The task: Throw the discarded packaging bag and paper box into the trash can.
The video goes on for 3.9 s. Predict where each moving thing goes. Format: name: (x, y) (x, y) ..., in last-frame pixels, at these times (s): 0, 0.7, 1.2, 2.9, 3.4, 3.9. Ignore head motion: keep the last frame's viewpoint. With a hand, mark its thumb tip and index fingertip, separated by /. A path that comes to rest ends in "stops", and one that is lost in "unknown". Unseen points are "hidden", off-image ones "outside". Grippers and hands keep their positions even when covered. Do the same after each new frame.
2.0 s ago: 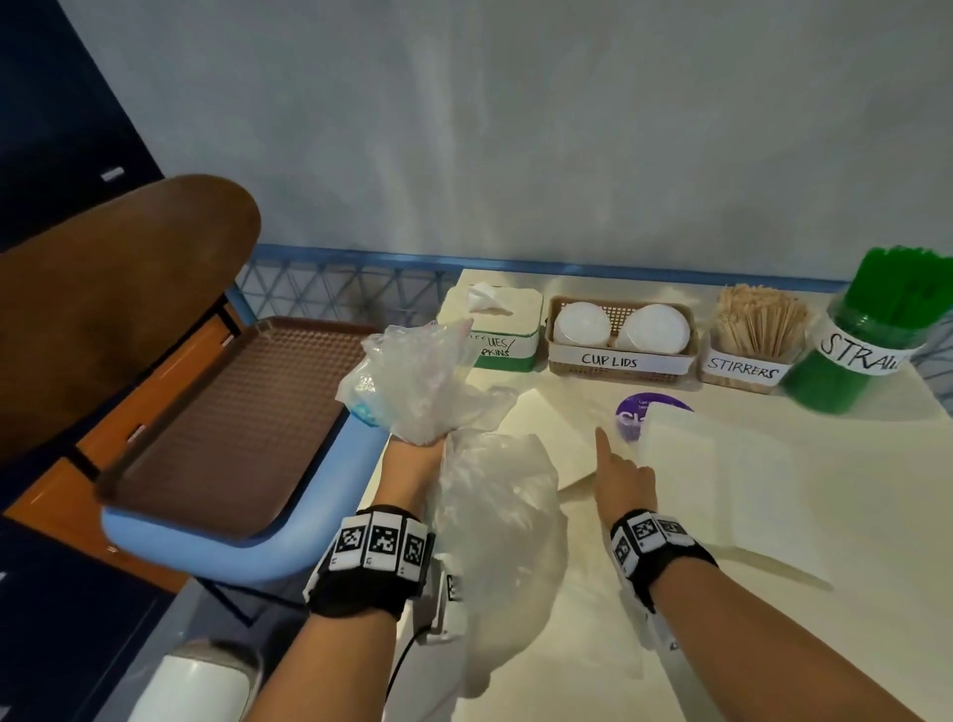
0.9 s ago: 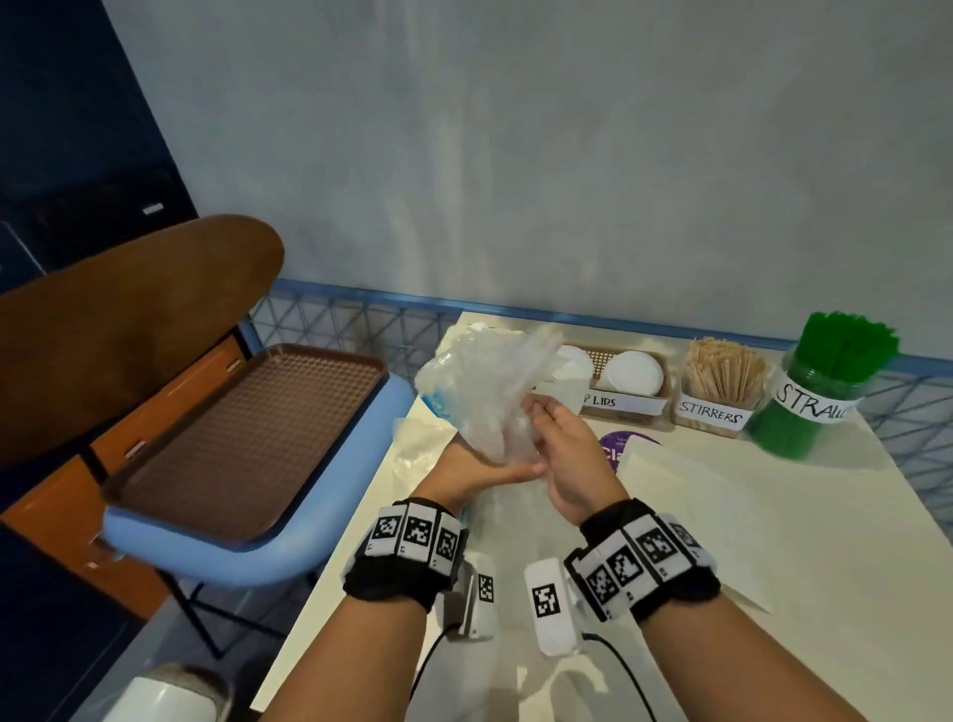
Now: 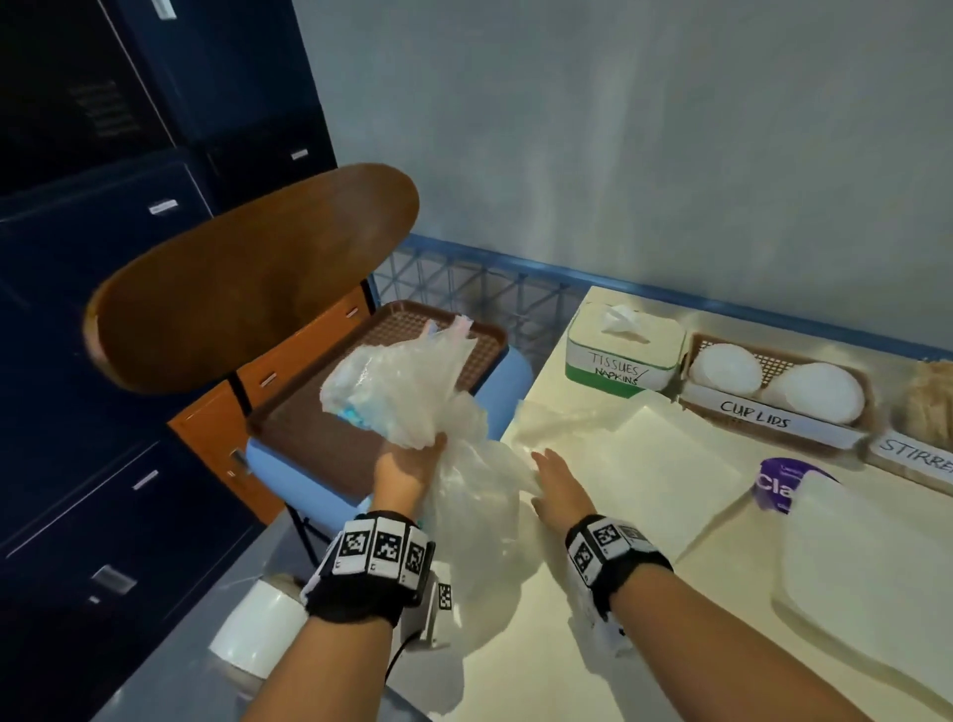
crumpled clear plastic bags: (435, 439) (456, 410) (511, 385) (242, 499) hidden hidden
left hand: (442, 430)/(420, 420) (459, 409)/(452, 402) (515, 406)/(509, 401) (253, 512)/(230, 411) unknown
right hand: (539, 495)/(535, 452) (631, 416)/(628, 428) (571, 357)/(551, 345) (225, 490)/(231, 452) unknown

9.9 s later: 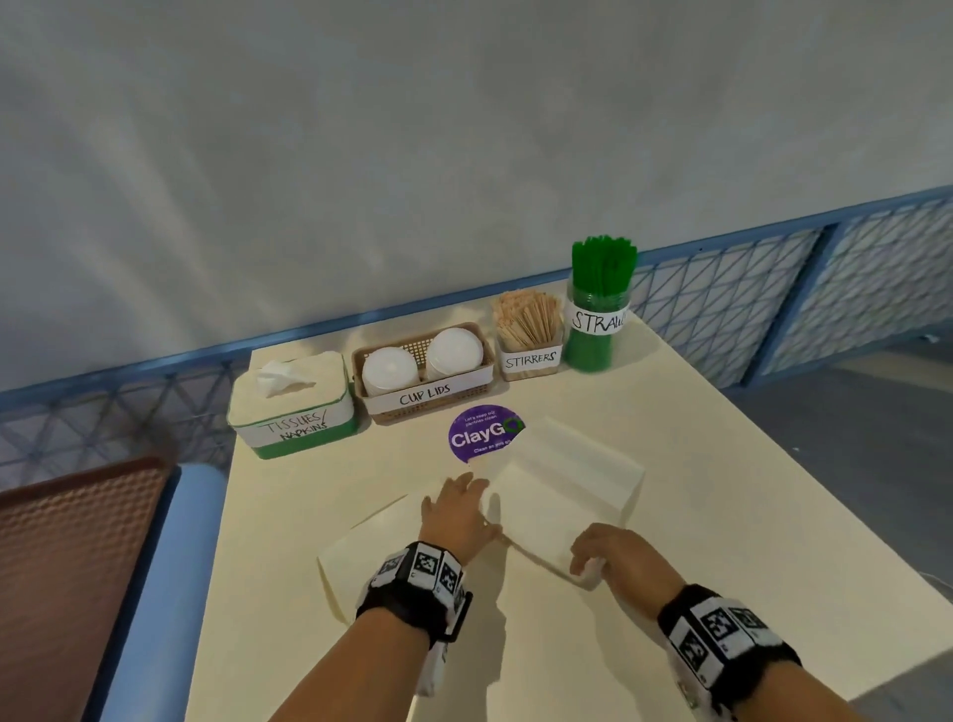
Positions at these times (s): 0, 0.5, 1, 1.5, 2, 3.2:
white paper box: (369, 551) (369, 551) (369, 551) (369, 551) (410, 535) outside
white paper box: (563, 491) (563, 482) (545, 495) (540, 499) (531, 500) (123, 702)
left hand: (498, 523)/(486, 475) (495, 522)/(476, 478) (514, 526)/(475, 440) (521, 551)/(507, 512) (367, 565)/(376, 477) outside
right hand: (601, 570)/(576, 580) (639, 438)/(656, 424) (588, 531)/(566, 525) (585, 539)/(579, 537) (565, 531)/(572, 450) (161, 721)/(181, 684)

